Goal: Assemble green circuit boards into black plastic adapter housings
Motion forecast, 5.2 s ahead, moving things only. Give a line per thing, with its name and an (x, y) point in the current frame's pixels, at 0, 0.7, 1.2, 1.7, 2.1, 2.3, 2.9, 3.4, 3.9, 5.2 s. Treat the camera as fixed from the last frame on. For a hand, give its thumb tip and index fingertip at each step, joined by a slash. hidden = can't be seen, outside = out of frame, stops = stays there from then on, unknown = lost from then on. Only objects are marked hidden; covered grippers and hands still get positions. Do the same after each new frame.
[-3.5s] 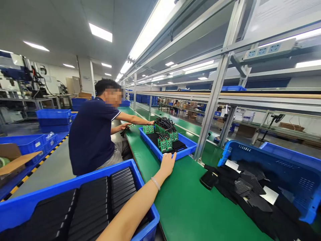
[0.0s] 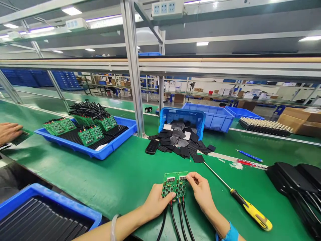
green circuit board with two black cables: (182, 185) (180, 183) (179, 178) (182, 183) (182, 184) (181, 178) (182, 184) (183, 186) (178, 186) hidden
green circuit board with two black cables: (170, 185) (170, 185) (168, 179) (170, 185) (170, 186) (169, 182) (171, 182) (170, 185) (164, 189) (122, 157)
left hand: (176, 193)/(174, 199) (176, 192)/(173, 199) (178, 187)/(173, 194) (176, 192)/(175, 197) (177, 193)/(175, 199) (177, 192)/(171, 197) (180, 186)/(178, 192) (177, 184)/(178, 190) (174, 187)/(176, 186) (155, 150)/(147, 145)
right hand: (187, 174)/(187, 179) (177, 178)/(176, 181) (173, 202)/(170, 207) (176, 177)/(177, 179) (177, 177)/(178, 180) (170, 197)/(168, 201) (212, 154)/(213, 154) (220, 159)/(220, 161) (179, 180)/(173, 199) unknown

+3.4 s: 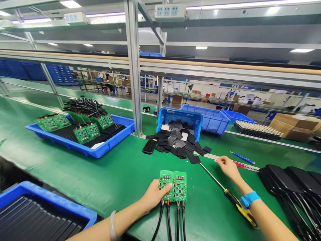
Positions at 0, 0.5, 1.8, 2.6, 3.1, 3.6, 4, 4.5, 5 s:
green circuit board with two black cables: (180, 186) (175, 186) hidden (180, 171) (167, 183) (170, 181) (177, 210) (177, 213) (176, 213)
green circuit board with two black cables: (167, 185) (161, 188) (119, 155) stops
black plastic housing front shell: (149, 147) (149, 147) hidden (160, 171) (159, 183) (165, 184) (170, 216) (175, 229) (173, 228)
yellow and black screwdriver: (233, 199) (233, 199) (233, 199) (233, 199) (233, 199) (233, 199) (229, 197) (202, 210) (191, 213)
left hand: (174, 184)/(174, 190) (170, 187)/(173, 186) (152, 150)/(145, 145) (161, 172)/(158, 162) (171, 193)/(167, 170) (175, 178)/(170, 168) (179, 209)/(170, 193) (174, 212)/(163, 182) (175, 211)/(163, 183)
right hand: (215, 160)/(215, 162) (176, 180)/(169, 199) unknown

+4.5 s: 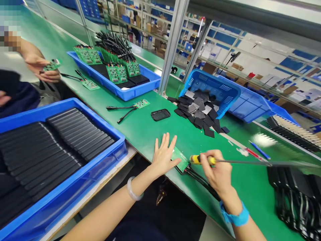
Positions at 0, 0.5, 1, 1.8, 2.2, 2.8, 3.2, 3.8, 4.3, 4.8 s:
green circuit board with two black cables: (181, 160) (180, 160) (175, 155) (181, 161) (188, 147) (198, 128) (207, 137) (195, 132) (192, 133) (191, 132)
black plastic housing front shell: (178, 167) (177, 167) (169, 157) (179, 167) (187, 152) (197, 131) (207, 138) (192, 129) (188, 130) (189, 130)
yellow and black screwdriver: (217, 161) (203, 159) (187, 133) (214, 147) (225, 149) stops
left hand: (178, 159)/(175, 137) (180, 159)/(175, 138) (192, 201)/(190, 164) (176, 168)/(190, 154) (183, 152)/(197, 139) (190, 135)/(190, 128) (214, 132)/(210, 135) (200, 129)/(202, 127) (198, 129)/(197, 125) (199, 131)/(200, 126)
right hand: (203, 153)/(205, 156) (193, 161)/(194, 164) (183, 133)/(185, 137) (215, 150)/(212, 148) (193, 147)/(191, 147) (200, 129)/(198, 132) (208, 140)/(203, 140) (201, 143)/(198, 147) (197, 150)/(196, 148) (198, 146)/(191, 156)

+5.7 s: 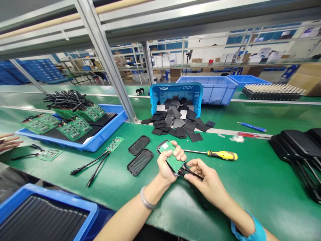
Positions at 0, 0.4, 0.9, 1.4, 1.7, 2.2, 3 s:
left hand: (173, 151)/(174, 145) (176, 153)/(179, 148) (175, 153)/(176, 147) (176, 158)/(177, 150) (176, 159)/(178, 150) (176, 155)/(178, 148) (174, 155)/(176, 149)
right hand: (186, 174)/(188, 167) (191, 171)/(192, 173) (192, 172)/(190, 173) (186, 168)/(185, 178) (185, 170)/(188, 175) (189, 171)/(190, 174) (187, 169)/(192, 178)

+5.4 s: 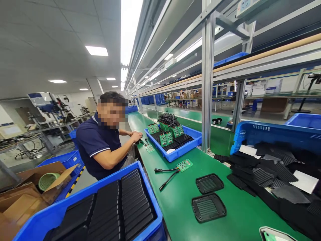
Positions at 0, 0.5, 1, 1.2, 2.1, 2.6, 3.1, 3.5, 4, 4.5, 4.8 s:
black ribbed housing back cover: (209, 208) (209, 208) (209, 208) (209, 208) (294, 240) outside outside outside outside outside outside

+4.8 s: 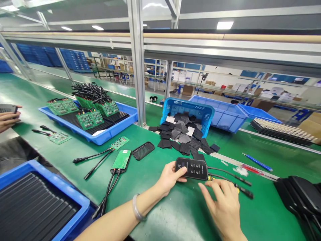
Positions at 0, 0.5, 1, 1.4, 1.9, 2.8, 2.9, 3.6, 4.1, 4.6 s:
black plastic housing front shell: (191, 169) (193, 189) (193, 189) (194, 196) (195, 197) (193, 191) (194, 194) (193, 191) (191, 194) (197, 196)
black ribbed housing back cover: (191, 173) (194, 192) (197, 190) (199, 197) (206, 198) (206, 194) (206, 196) (205, 194) (201, 195) (205, 202)
left hand: (189, 169)/(187, 166) (196, 202)/(197, 197) (193, 192)/(201, 187) (190, 193)/(202, 196) (197, 199)/(198, 204) (196, 195)/(202, 194) (196, 197)/(200, 197) (194, 193)/(201, 192) (197, 201)/(201, 199) (198, 197)/(205, 197)
right hand: (202, 185)/(204, 181) (203, 192)/(198, 183) (203, 189)/(205, 191) (201, 206)/(199, 197) (202, 206)/(200, 193) (203, 198)/(202, 194) (200, 201)/(199, 190) (204, 196)/(207, 203) (203, 196)/(201, 195) (194, 200)/(198, 197)

